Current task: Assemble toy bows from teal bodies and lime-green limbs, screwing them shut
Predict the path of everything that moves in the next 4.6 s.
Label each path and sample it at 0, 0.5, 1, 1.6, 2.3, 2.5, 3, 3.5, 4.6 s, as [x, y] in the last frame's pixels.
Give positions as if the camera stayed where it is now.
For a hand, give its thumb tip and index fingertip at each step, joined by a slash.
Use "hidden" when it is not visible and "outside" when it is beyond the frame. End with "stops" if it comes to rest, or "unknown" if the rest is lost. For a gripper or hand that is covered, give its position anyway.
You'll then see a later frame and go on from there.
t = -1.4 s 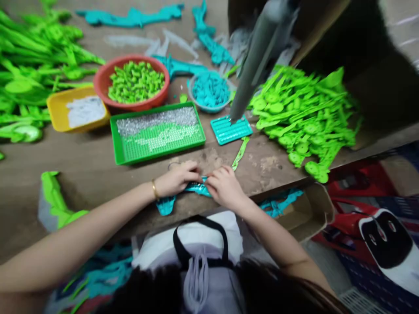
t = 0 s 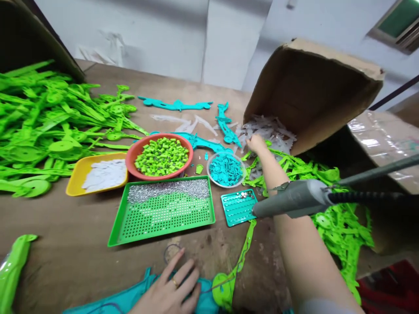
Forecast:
teal toy bow body with green limbs: [145, 290] [143, 302] [147, 310] [145, 305] [143, 305] [143, 303] [141, 310] [141, 304] [144, 298]
translucent white blade insert: hidden hidden [243, 292] [237, 286] [246, 298] [244, 291] [243, 281] [250, 291] outside
left hand: [198, 302]/[199, 289] [192, 313]/[199, 296] outside/[211, 297] outside/[211, 290] outside/[212, 290] outside/[211, 291] outside/[214, 296] outside/[237, 303] outside/[239, 313]

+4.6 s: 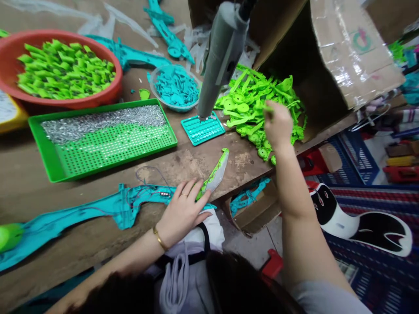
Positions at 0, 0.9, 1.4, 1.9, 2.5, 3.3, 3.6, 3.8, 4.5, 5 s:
teal toy bow body with green limbs: [124, 203] [123, 204] [124, 204] [121, 204] [121, 204] [115, 202] [116, 201] [114, 202] [120, 200] [126, 197]
lime-green limb cover with round hub: [272, 118] [232, 162] [212, 175] [213, 171] [213, 174] [227, 166] [226, 169] [226, 169] [236, 174] [245, 180]
left hand: [209, 210]/[210, 191] [183, 198]/[185, 185] [182, 208]/[183, 194] [202, 212]/[202, 195] [192, 210]/[202, 195] [225, 175]/[223, 178] [218, 186]/[211, 188] [215, 185]/[208, 190] [206, 193]/[200, 187] [202, 193]/[197, 190]
right hand: [267, 112]/[264, 105] [211, 189]/[210, 162] [198, 208]/[190, 186] [200, 204]/[193, 180] [222, 151]/[226, 149] [220, 169]/[221, 167] [218, 172]/[220, 168] [208, 182]/[212, 177] [208, 188]/[214, 184] [206, 195]/[210, 187]

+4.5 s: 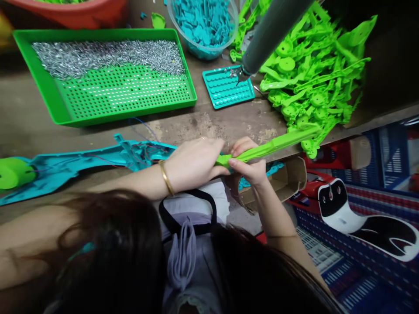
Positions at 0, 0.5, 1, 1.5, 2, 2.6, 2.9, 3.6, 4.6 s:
teal toy bow body with green limbs: [130, 155] [136, 154] [139, 155] [140, 158] [139, 157] [143, 155] [147, 150] [147, 163] [145, 165]
translucent white blade insert: hidden hidden hidden hidden hidden hidden [252, 143] [253, 141] [227, 146]
lime-green limb cover with round hub: [265, 149] [275, 158] [274, 152] [275, 162] [275, 161] [264, 151] [250, 135] [241, 146] [222, 146]
left hand: [224, 166]/[217, 157] [220, 165]/[213, 161] [224, 166]/[215, 160] [223, 168]/[217, 162] [222, 167]/[217, 161] [223, 163]/[217, 156] [226, 158]/[215, 154] [146, 144]/[148, 143] [105, 176]/[114, 168]
right hand: [230, 160]/[236, 157] [225, 167]/[231, 159] [224, 175]/[226, 162] [245, 165]/[249, 162] [259, 163]/[263, 160] [328, 127]/[296, 118] [280, 99]/[269, 96] [222, 155]/[216, 150] [176, 153]/[180, 153]

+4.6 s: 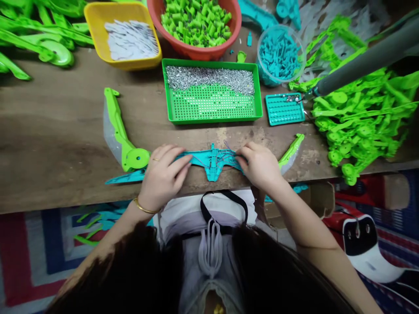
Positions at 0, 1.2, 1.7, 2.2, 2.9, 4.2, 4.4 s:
translucent white blade insert: [292, 159] [293, 159] [290, 160] [291, 158] [291, 159] [292, 160] [299, 153]
left hand: [188, 164]/[192, 159] [226, 154]/[229, 148] [224, 164]/[227, 159] [223, 164]/[225, 159] [203, 169]/[205, 164] [227, 166]/[229, 162] [227, 161]/[224, 161]
right hand: [237, 157]/[236, 157] [240, 145]/[230, 146] [227, 152]/[223, 151] [226, 153]/[223, 154] [224, 155]/[223, 156] [226, 153]/[224, 154] [240, 154]/[233, 152]

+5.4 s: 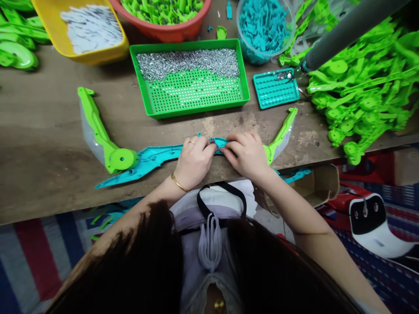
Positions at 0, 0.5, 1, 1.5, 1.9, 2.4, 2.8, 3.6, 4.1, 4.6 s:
right hand: [222, 148]/[224, 149] [225, 148]/[223, 142] [234, 150]/[235, 151] [236, 147]/[237, 150] [234, 149]/[233, 150] [228, 142]/[226, 142] [226, 143]/[225, 142] [226, 144]/[225, 145] [228, 150]/[227, 150] [238, 148]/[234, 143]

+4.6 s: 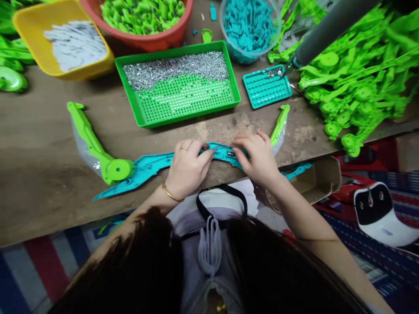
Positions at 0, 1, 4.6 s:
teal toy bow body with green limbs: [199, 154] [202, 154] [190, 159]
left hand: [212, 156]/[213, 154] [224, 160]/[223, 149] [212, 158]/[211, 147]
right hand: [233, 151]/[229, 146] [233, 155]/[229, 154] [216, 152]/[215, 152]

